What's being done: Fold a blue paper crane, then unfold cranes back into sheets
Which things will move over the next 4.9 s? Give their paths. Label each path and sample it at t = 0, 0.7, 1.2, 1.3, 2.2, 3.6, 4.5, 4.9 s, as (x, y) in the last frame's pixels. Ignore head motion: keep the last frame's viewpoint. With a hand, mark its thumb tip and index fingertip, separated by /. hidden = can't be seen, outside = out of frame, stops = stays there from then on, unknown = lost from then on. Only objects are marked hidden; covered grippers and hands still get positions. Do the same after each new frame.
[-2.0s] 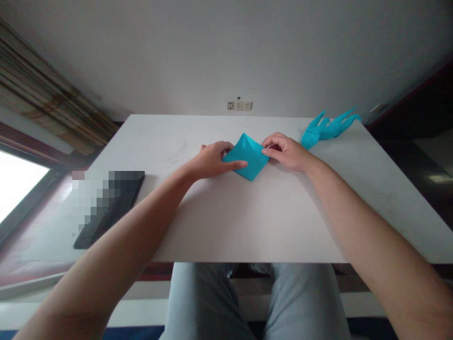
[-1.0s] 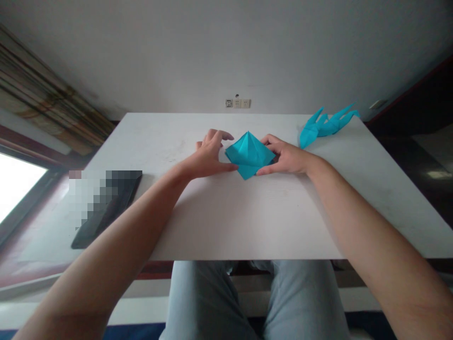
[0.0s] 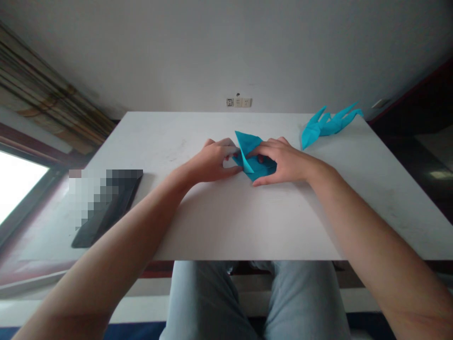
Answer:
left hand: (241, 169)/(239, 162) (245, 165)/(240, 150) (248, 158)/(240, 158) (249, 156)/(240, 160) (237, 137)/(239, 140) (224, 156)/(217, 150) (243, 169)/(228, 158) (240, 160)/(227, 157)
right hand: (252, 186)/(246, 162) (251, 179)/(238, 161) (247, 181)/(235, 159) (247, 181)/(236, 159) (244, 172)/(234, 161) (254, 166)/(249, 155) (254, 169)/(252, 129) (254, 167)/(252, 129)

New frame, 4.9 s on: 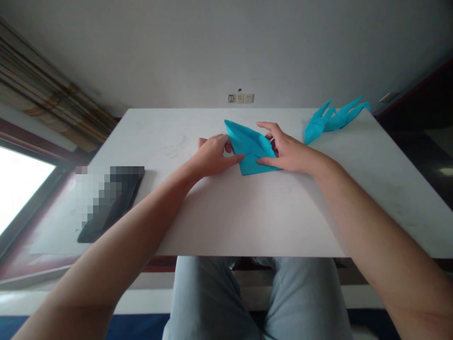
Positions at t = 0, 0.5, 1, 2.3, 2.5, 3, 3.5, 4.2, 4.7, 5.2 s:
partly folded blue origami paper: (252, 151) (253, 151) (250, 152) (245, 158) (245, 158) (263, 152) (261, 154) (257, 145) (263, 143) (263, 144)
left hand: (241, 156)/(228, 153) (241, 155)/(228, 151) (239, 154)/(229, 150) (236, 137)/(230, 137) (239, 146)/(230, 148) (230, 145)/(232, 125) (235, 152)/(234, 143) (242, 163)/(242, 158) (239, 156)/(235, 155) (234, 158)/(231, 159)
right hand: (255, 164)/(253, 124) (268, 169)/(260, 137) (259, 177)/(250, 137) (255, 184)/(242, 140) (256, 184)/(242, 142) (279, 169)/(268, 131) (280, 165)/(264, 134) (253, 158)/(251, 155) (257, 151)/(252, 152) (259, 153)/(252, 153)

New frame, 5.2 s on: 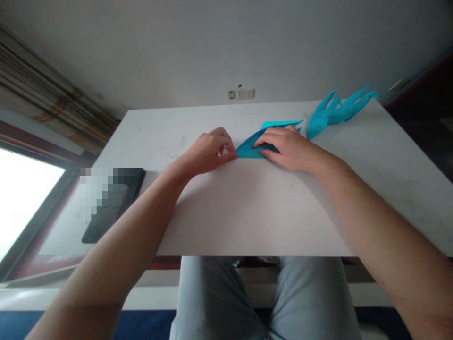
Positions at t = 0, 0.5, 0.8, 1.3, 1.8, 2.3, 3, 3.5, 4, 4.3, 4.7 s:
partly folded blue origami paper: (264, 141) (261, 141) (262, 140) (262, 141) (258, 140) (254, 144) (256, 148) (256, 149) (253, 152) (249, 154) (252, 164)
left hand: (234, 156)/(232, 157) (229, 152)/(229, 153) (232, 151)/(235, 148) (234, 154)/(234, 149) (241, 152)/(238, 145) (228, 154)/(232, 140) (245, 156)/(250, 143) (249, 164)/(251, 141) (240, 151)/(245, 138) (238, 151)/(220, 125) (243, 161)/(235, 145)
right hand: (260, 150)/(252, 150) (260, 151)/(253, 151) (261, 151)/(252, 150) (261, 151)/(251, 153) (254, 158)/(250, 155) (271, 138)/(260, 129) (263, 150)/(256, 141) (265, 158)/(259, 147) (263, 155)/(268, 158) (262, 161)/(274, 166) (256, 156)/(263, 152)

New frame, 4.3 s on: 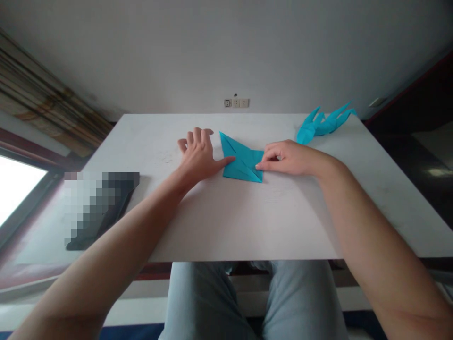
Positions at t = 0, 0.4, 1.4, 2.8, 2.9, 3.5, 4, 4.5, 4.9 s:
partly folded blue origami paper: (242, 161) (245, 170) (243, 189) (240, 171) (239, 165) (245, 146) (249, 132) (248, 132) (250, 128)
left hand: (232, 157)/(215, 132) (237, 167)/(229, 152) (252, 174)/(239, 179) (246, 155)/(234, 161) (247, 150)/(234, 155) (251, 161)/(244, 147) (245, 141)/(235, 137) (244, 140)/(236, 136) (246, 143)/(244, 139)
right hand: (255, 168)/(265, 173) (250, 163)/(256, 159) (247, 154)/(257, 155) (241, 165)/(249, 160) (239, 165)/(257, 166) (246, 144)/(256, 148) (255, 133)/(264, 140) (253, 134)/(265, 142) (256, 129)/(268, 139)

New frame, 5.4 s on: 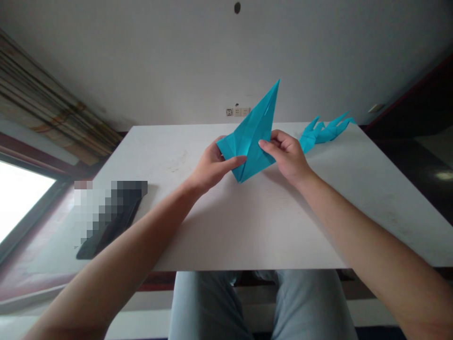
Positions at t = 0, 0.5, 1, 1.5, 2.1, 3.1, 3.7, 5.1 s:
partly folded blue origami paper: (252, 140) (251, 140) (249, 146) (247, 149) (247, 155) (258, 135) (262, 130) (249, 155)
left hand: (250, 156)/(240, 143) (244, 163)/(231, 126) (243, 162)/(238, 126) (244, 161)/(236, 131) (252, 164)/(241, 149) (250, 163)/(230, 138) (256, 165)/(246, 165) (240, 149)/(227, 142)
right hand: (257, 140)/(262, 145) (255, 148)/(261, 147) (248, 158)/(253, 152) (246, 160)/(252, 156) (246, 158)/(253, 159) (260, 137)/(269, 143) (265, 134)/(276, 141) (250, 153)/(257, 154)

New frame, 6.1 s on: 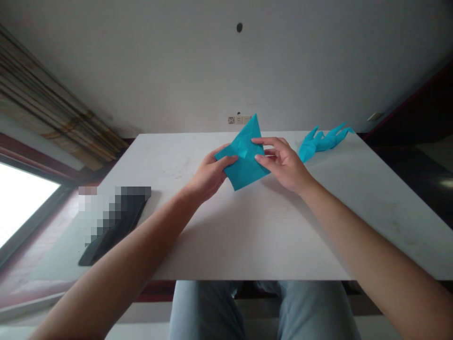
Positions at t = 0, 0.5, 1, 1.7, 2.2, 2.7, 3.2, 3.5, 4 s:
partly folded blue origami paper: (245, 157) (248, 171) (248, 181) (249, 180) (249, 179) (248, 180) (248, 179) (248, 179) (250, 182)
left hand: (242, 155)/(243, 148) (240, 165)/(235, 150) (245, 203)/(252, 178) (251, 178)/(247, 178) (244, 187)/(244, 176) (246, 193)/(245, 175) (235, 177)/(239, 174) (235, 176)/(235, 174) (248, 202)/(248, 180)
right hand: (254, 157)/(250, 143) (253, 165)/(249, 162) (253, 177)/(248, 176) (252, 181)/(248, 180) (251, 173)/(256, 180) (251, 178)/(253, 178) (253, 180)/(248, 175) (258, 176)/(250, 173) (253, 198)/(246, 179)

